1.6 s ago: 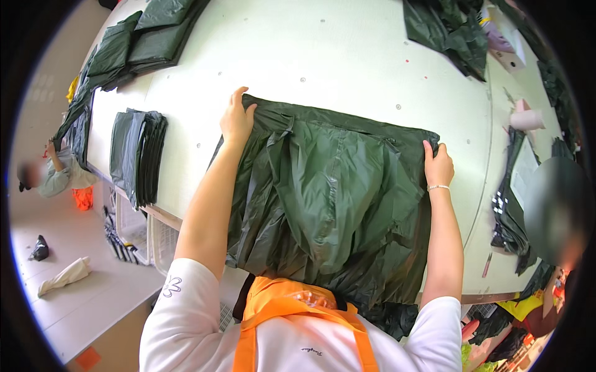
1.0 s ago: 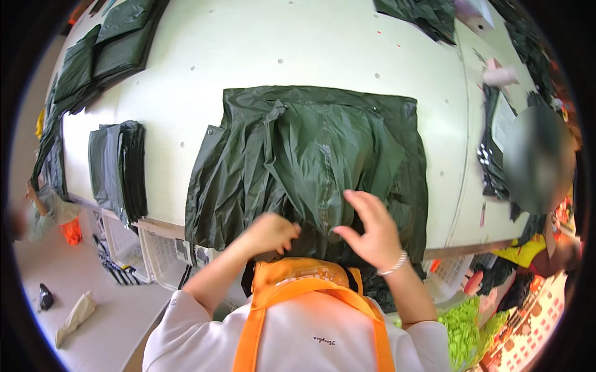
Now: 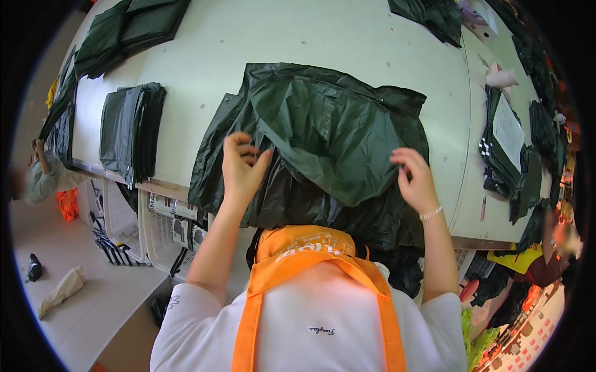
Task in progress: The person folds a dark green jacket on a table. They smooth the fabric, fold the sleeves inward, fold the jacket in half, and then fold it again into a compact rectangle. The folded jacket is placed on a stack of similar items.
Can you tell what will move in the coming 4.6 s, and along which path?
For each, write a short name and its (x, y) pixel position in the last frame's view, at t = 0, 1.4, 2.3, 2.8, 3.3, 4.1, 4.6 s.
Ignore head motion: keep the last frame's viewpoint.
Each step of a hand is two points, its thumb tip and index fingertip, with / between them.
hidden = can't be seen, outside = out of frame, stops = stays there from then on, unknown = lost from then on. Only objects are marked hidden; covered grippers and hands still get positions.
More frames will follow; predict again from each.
left hand: (270, 154)/(254, 135) (321, 182)/(325, 171) (235, 94)/(222, 92) (261, 96)/(252, 87) (323, 139)/(329, 127) (312, 163)/(318, 150) (317, 150)/(320, 139)
right hand: (393, 169)/(386, 158) (412, 126)/(414, 134) (308, 189)/(305, 168) (379, 121)/(391, 100) (339, 198)/(331, 164) (329, 139)/(336, 124) (327, 133)/(335, 134)

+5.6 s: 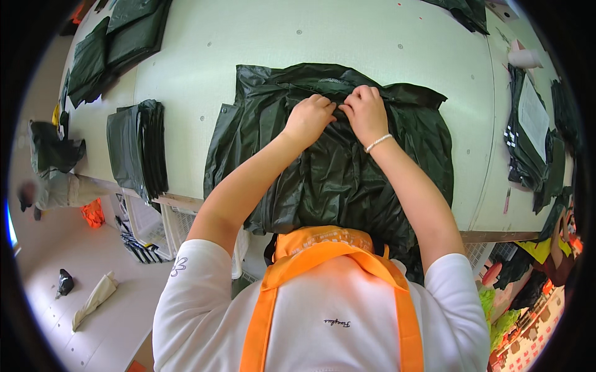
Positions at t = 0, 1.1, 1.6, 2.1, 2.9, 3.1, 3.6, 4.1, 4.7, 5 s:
dark green jacket: (333, 158) (333, 145) (332, 154) (350, 155) (358, 148) (350, 147) (350, 149) (353, 146) (321, 146) (314, 150)
pink thread snips: (507, 201) (507, 201) (507, 201) (507, 201) (507, 201) (507, 201) (507, 196) (481, 119) (283, 68) (280, 70)
left hand: (335, 119)/(333, 108) (305, 66)/(312, 59) (367, 107)/(362, 80) (379, 107)/(384, 82) (340, 70)/(335, 70) (292, 74)/(288, 76) (280, 85)/(271, 82) (280, 70)/(275, 71) (283, 67)/(282, 68) (286, 72)/(283, 73)
right hand: (343, 107)/(349, 102) (348, 72)/(352, 75) (374, 90)/(377, 86) (401, 88)/(401, 82) (411, 85)/(417, 86) (414, 87)/(419, 88) (505, 196)/(510, 196) (477, 127)/(477, 118) (304, 70)/(306, 67) (307, 68)/(309, 66)

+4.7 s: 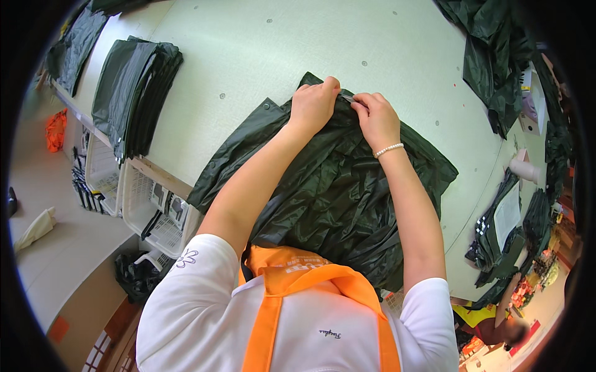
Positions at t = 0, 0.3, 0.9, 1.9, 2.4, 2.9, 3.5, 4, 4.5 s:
dark green jacket: (335, 181) (329, 182) (310, 156) (309, 188) (306, 186) (306, 185) (320, 175) (373, 208) (352, 200)
pink thread snips: (352, 100) (346, 101) (297, 81) (286, 102) (288, 111) (280, 105) (374, 122) (445, 201) (460, 253)
left hand: (337, 90)/(335, 90) (338, 96)/(335, 95) (340, 213)/(325, 199) (282, 109)/(291, 106) (278, 106)/(286, 104) (281, 108)/(288, 107) (277, 107)/(273, 97) (408, 171)/(412, 156) (400, 201)/(381, 173)
right hand: (355, 104)/(357, 102) (358, 103)/(359, 101) (305, 92)/(301, 74) (298, 96)/(297, 93) (305, 111)/(316, 104) (300, 105)/(312, 98) (367, 119)/(373, 116) (436, 200)/(439, 201) (438, 219)/(438, 215)

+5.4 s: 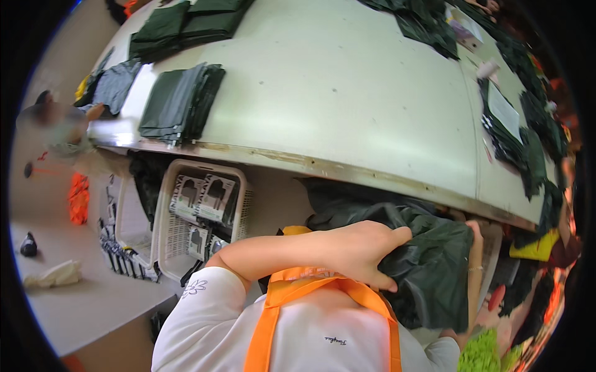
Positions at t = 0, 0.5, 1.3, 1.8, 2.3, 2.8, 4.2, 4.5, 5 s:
dark green jacket: (424, 260) (433, 238) (361, 88) (352, 101) (355, 100) (363, 109) (368, 116) (365, 122) (365, 121)
left hand: (388, 285)/(396, 247) (369, 208)/(354, 169) (322, 57)/(315, 31) (321, 138)/(317, 119) (335, 147)/(330, 148) (334, 144)/(337, 146) (382, 154)/(379, 158) (368, 162)/(367, 165) (369, 161)/(368, 160)
right hand: (461, 234)/(462, 230) (551, 261)/(557, 232) (406, 52)/(411, 41) (403, 141)/(408, 123) (354, 139)/(351, 142) (380, 158)/(391, 149) (381, 183)/(379, 190) (380, 181)/(376, 182) (373, 175)/(372, 178)

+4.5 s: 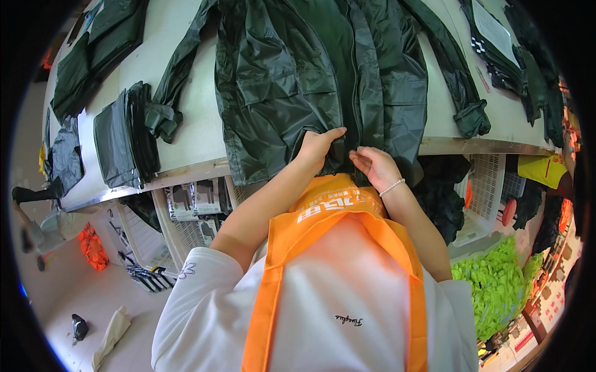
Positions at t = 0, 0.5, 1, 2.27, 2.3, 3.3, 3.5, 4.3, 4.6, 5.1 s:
dark green jacket: (324, 79) (324, 79) (326, 79) (323, 76) (323, 72) (331, 82) (333, 73) (325, 84) (332, 83) (343, 89)
left hand: (341, 130)/(341, 131) (342, 133)/(340, 129) (348, 132)/(343, 129) (346, 155)/(342, 146) (347, 156)/(342, 146) (363, 170)/(357, 158) (367, 174)/(360, 161) (263, 191)/(258, 202) (267, 122)/(250, 127) (231, 146)/(210, 151)
right hand: (361, 148)/(358, 150) (351, 145)/(351, 148) (353, 144)/(352, 147) (356, 153)/(358, 150) (357, 154)/(359, 150) (374, 163)/(375, 154) (363, 132)/(366, 127) (414, 31)/(412, 30) (426, 121)/(430, 132) (458, 129)/(463, 126)

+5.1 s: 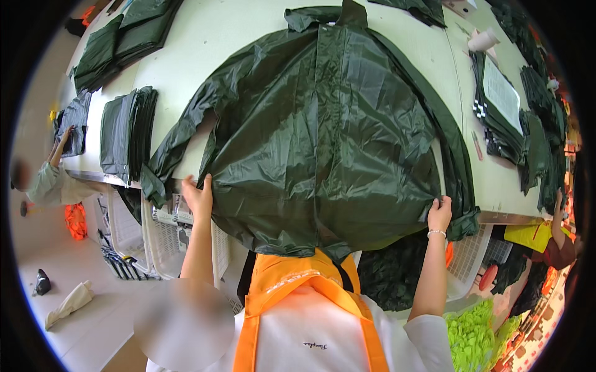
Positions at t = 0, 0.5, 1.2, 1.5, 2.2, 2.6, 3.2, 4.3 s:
dark green jacket: (326, 139) (316, 129) (317, 124) (322, 120) (316, 117) (316, 121) (316, 122) (317, 128)
left hand: (209, 172)/(191, 172) (246, 158)/(224, 146) (273, 29)/(270, 32) (280, 23)/(275, 33) (286, 6)/(276, 2) (298, 63)/(289, 71) (308, 62)/(306, 71) (315, 121)/(310, 131)
right hand: (437, 196)/(444, 193) (386, 147)/(390, 136) (348, 24)/(353, 32) (353, 22)/(353, 27) (337, 20)/(344, 20) (315, 67)/(317, 65) (313, 70)/(314, 68) (320, 129)/(322, 128)

